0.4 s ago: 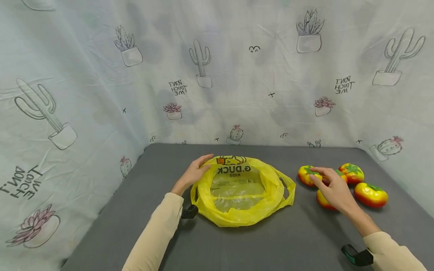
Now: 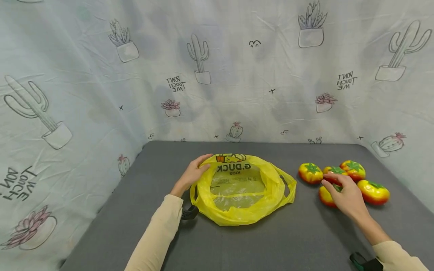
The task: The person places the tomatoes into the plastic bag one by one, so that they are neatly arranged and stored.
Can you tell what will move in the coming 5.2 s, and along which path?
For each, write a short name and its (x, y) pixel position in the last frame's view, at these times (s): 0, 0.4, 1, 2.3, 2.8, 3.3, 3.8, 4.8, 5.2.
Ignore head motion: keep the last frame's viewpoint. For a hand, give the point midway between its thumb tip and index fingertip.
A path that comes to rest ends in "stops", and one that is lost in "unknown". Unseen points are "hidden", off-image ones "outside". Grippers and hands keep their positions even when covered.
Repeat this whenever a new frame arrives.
yellow-red tomato: (330, 195) (329, 194) (330, 194) (298, 167) (264, 162) (244, 163) (232, 168) (225, 173) (227, 171)
right hand: (323, 179) (327, 184) (326, 190) (296, 162) (261, 158) (238, 160) (226, 166) (220, 171) (223, 168)

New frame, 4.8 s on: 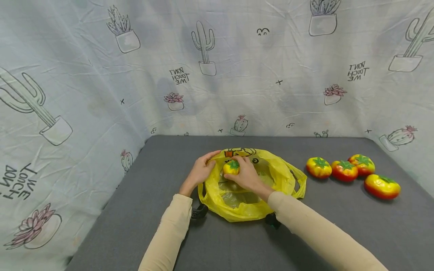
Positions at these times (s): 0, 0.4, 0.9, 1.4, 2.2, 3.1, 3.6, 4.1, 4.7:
right hand: (226, 167) (229, 164) (229, 164) (230, 163) (228, 163) (283, 144) (364, 146) (391, 173) (385, 180)

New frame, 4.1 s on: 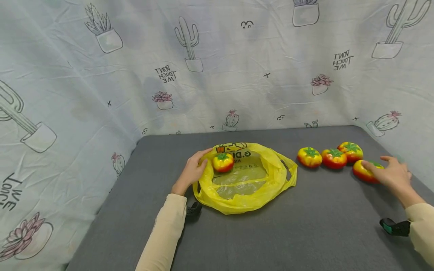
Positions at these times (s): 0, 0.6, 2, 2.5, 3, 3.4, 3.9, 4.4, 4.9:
yellow-red tomato: (368, 171) (368, 170) (324, 145) (301, 146) (278, 149) (265, 154) (250, 160) (238, 163) (232, 169)
right hand: (378, 159) (373, 166) (325, 142) (301, 143) (278, 147) (264, 152) (247, 158) (235, 161) (229, 167)

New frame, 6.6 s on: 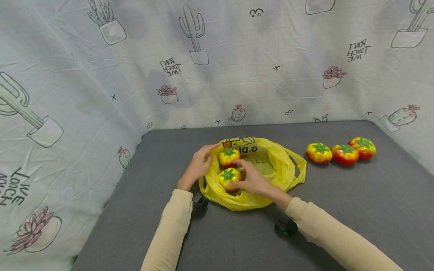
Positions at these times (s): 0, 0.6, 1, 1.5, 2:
right hand: (227, 174) (244, 162) (257, 158) (279, 151) (299, 145)

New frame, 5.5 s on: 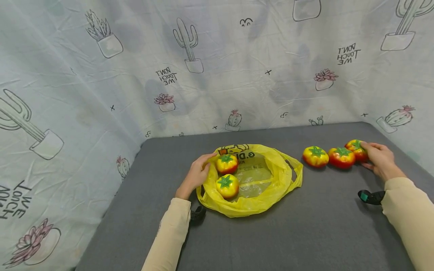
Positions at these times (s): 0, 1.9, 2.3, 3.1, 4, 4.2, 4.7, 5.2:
yellow-red tomato: hidden (363, 141) (351, 135) (326, 133) (294, 141) (288, 143) (276, 148) (263, 155)

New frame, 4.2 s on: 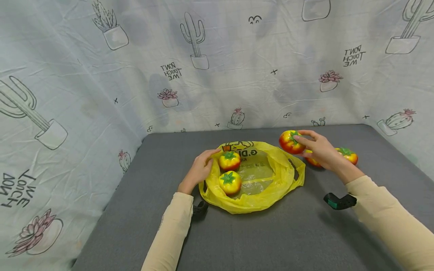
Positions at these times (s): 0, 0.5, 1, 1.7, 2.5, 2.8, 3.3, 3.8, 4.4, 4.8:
yellow-red tomato: (292, 142) (281, 147) (267, 153) (254, 161) (252, 165) (253, 164) (253, 162) stops
right hand: (296, 133) (283, 138) (268, 144) (254, 153) (251, 157) (252, 156) (254, 154) stops

